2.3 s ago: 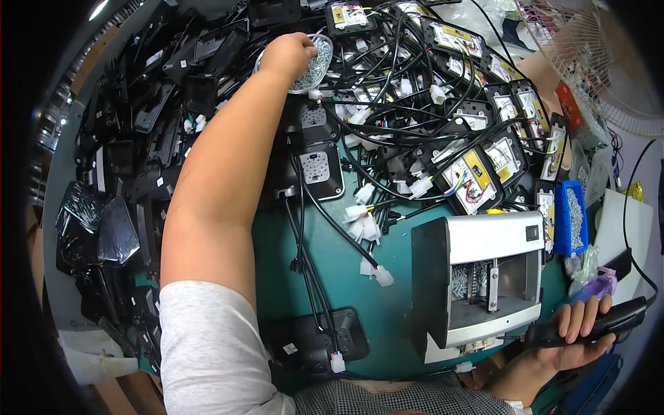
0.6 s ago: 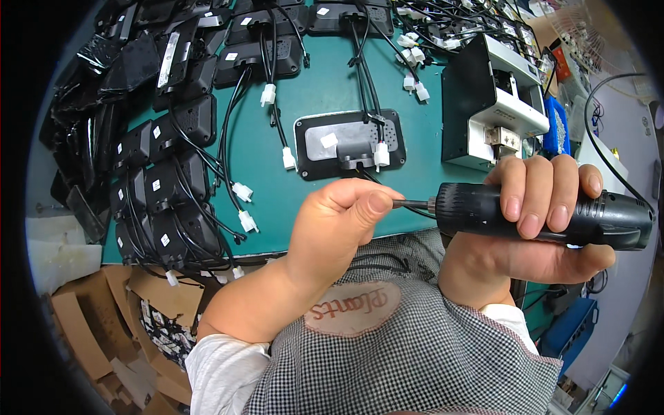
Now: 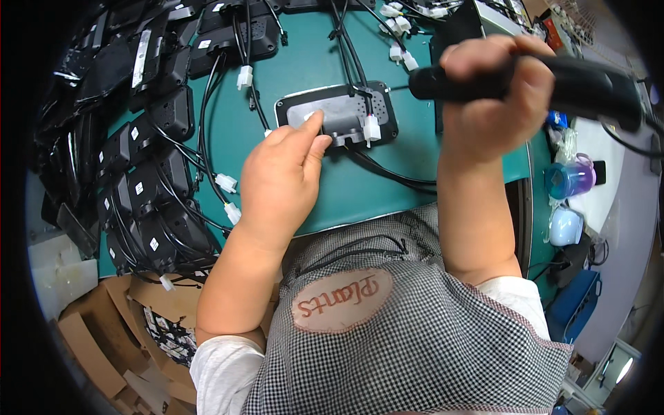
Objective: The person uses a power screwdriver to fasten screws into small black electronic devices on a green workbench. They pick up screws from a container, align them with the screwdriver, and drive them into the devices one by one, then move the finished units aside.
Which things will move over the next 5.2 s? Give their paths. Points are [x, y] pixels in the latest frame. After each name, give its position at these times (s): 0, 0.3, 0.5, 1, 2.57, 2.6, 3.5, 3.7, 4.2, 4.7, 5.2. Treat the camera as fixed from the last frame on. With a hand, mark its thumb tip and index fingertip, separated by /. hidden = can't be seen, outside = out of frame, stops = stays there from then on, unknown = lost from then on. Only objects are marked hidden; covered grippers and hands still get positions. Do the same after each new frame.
black power screwdriver: [524, 85] [491, 54] [484, 51] [468, 38] [518, 130] [519, 130] [533, 134] [514, 120] [487, 100] [497, 123] [459, 133]
handful of small silver screws: hidden hidden hidden hidden hidden hidden hidden hidden hidden [304, 171] [321, 187]
left hand: [326, 143]/[317, 120] [321, 147]/[319, 122] [320, 149]/[318, 122] [319, 148]/[319, 124] [359, 168]/[364, 177] [360, 171]/[364, 180] [346, 154]/[331, 123] [324, 147]/[314, 121] [316, 149]/[311, 123] [264, 130]/[321, 123] [264, 148]/[331, 128]
right hand: [541, 72]/[517, 33] [470, 34]/[472, 23] [463, 33]/[465, 25] [404, 34]/[428, 21] [596, 154]/[551, 79] [595, 154]/[550, 79] [574, 154]/[540, 86] [529, 123]/[507, 78] [447, 123]/[439, 69] [595, 156]/[533, 65] [561, 162]/[480, 74]

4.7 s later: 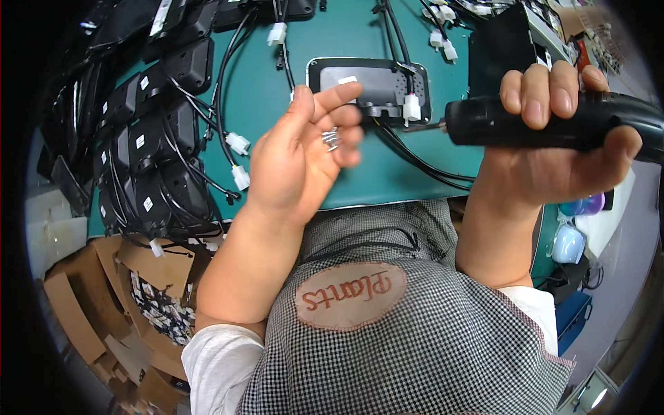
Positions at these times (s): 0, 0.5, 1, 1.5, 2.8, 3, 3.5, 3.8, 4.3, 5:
black power screwdriver: [553, 121] [524, 120] [538, 125] [530, 102] outside [313, 11] [430, 21] [431, 53] [446, 61] [462, 66]
handful of small silver screws: [331, 139] [350, 158] hidden hidden hidden hidden hidden [310, 148] hidden hidden
left hand: [294, 87]/[357, 91] [293, 104]/[367, 98] [350, 140]/[364, 145] [355, 134]/[369, 146] [347, 132]/[334, 100] [347, 133]/[335, 98] [268, 100]/[318, 92] [250, 109]/[321, 87] [309, 138]/[330, 136] [320, 145]/[340, 161]
right hand: [632, 174]/[595, 76] [611, 171]/[558, 69] [627, 178]/[585, 72] [626, 146]/[573, 46] outside outside outside [558, 46]/outside [568, 56]/outside [597, 68]/outside

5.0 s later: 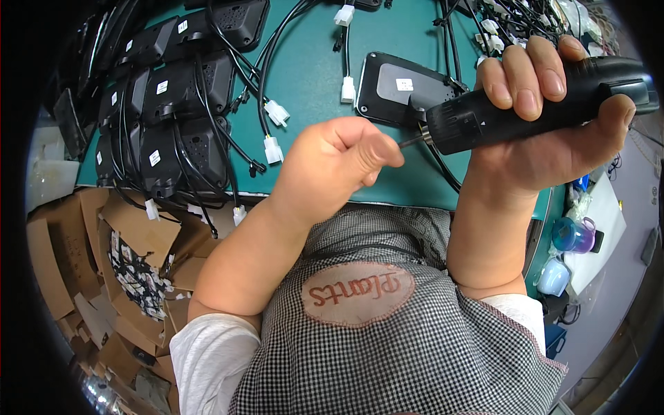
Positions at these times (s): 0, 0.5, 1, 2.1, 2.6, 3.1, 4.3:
black power screwdriver: [539, 104] [513, 74] [470, 44] [544, 123] [561, 123] [568, 120] [578, 65]
black electronic device with cables: [347, 3] [347, 3] [347, 3] [347, 3] [347, 3] [347, 3] [338, 39]
left hand: [385, 134]/[389, 155] [387, 161]/[384, 122] [391, 153]/[388, 119] [330, 94]/[398, 95] [384, 129]/[391, 137] [410, 130]/[409, 140] [318, 62]/[344, 30]
right hand: [629, 135]/[578, 53] [582, 84]/[520, 20] [434, 48]/[415, 15] [615, 160]/[578, 75] [625, 161]/[597, 79] [624, 149]/[603, 78] [620, 81]/[594, 35]

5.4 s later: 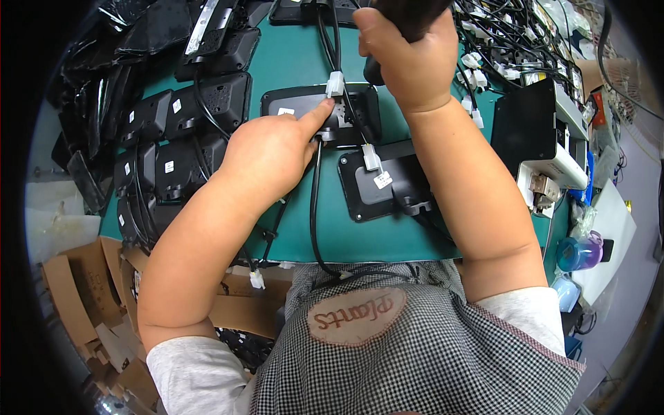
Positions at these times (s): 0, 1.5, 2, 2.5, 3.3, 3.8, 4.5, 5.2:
black power screwdriver: [405, 21] [527, 136] [526, 137] [516, 111] [465, 85] [468, 151] [422, 148] [410, 98]
handful of small silver screws: hidden hidden hidden hidden hidden [282, 189] [297, 224] hidden
left hand: [305, 144]/[327, 105] [346, 176]/[363, 173] [359, 182]/[367, 191] [321, 157]/[287, 126] [315, 160]/[285, 128] [231, 148]/[290, 135] [278, 186]/[315, 169] [287, 175]/[303, 160]
right hand: [363, 15]/[384, 9] [611, 147]/[559, 81] [612, 145]/[555, 77] [539, 104]/[500, 59] [396, 99]/[399, 73] [611, 183]/[518, 63] [557, 146]/[427, 50] [558, 66]/outside

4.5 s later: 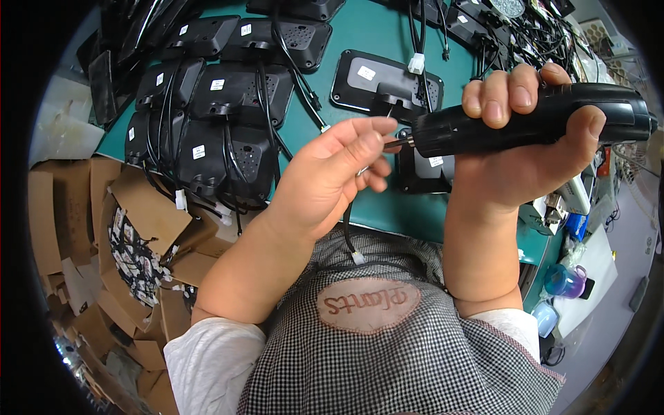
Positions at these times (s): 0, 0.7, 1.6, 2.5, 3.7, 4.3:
black power screwdriver: [529, 119] [531, 86] outside outside outside [496, 38]
handful of small silver screws: [362, 170] hidden hidden hidden hidden [334, 119]
left hand: [364, 125]/[391, 126] [376, 117]/[380, 114] [384, 136]/[359, 86] [379, 106]/[367, 73] [374, 116]/[359, 78] [281, 67]/[346, 67]
right hand: [602, 138]/[552, 65] [608, 99]/[554, 32] outside unknown

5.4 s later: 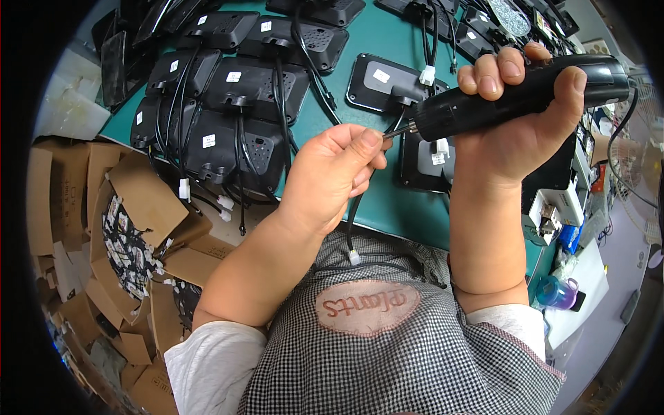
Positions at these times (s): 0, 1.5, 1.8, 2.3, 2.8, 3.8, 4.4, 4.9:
black power screwdriver: [519, 95] [435, 31] [426, 29] [454, 33] [591, 175] [590, 262] [596, 274] [597, 226]
black electronic device with cables: [434, 162] [434, 162] [434, 162] [434, 162] [434, 162] [434, 162] [465, 220] [139, 268]
black electronic device with cables: [396, 88] [396, 88] [396, 88] [396, 88] [396, 88] [457, 142] [417, 220] [150, 316]
left hand: [372, 130]/[382, 144] [377, 131]/[375, 99] [379, 129]/[375, 108] [377, 128]/[375, 98] [390, 137]/[368, 121] [455, 225]/[452, 199] [453, 218]/[442, 191] [133, 318]/[139, 316]
right hand: [585, 91]/[532, 51] [418, 1]/[419, 3] [386, 8]/[399, 6] [450, 1]/[437, 5] [638, 203]/[622, 155] [617, 288]/[617, 255] [618, 300]/[620, 266] [626, 254]/[628, 219]

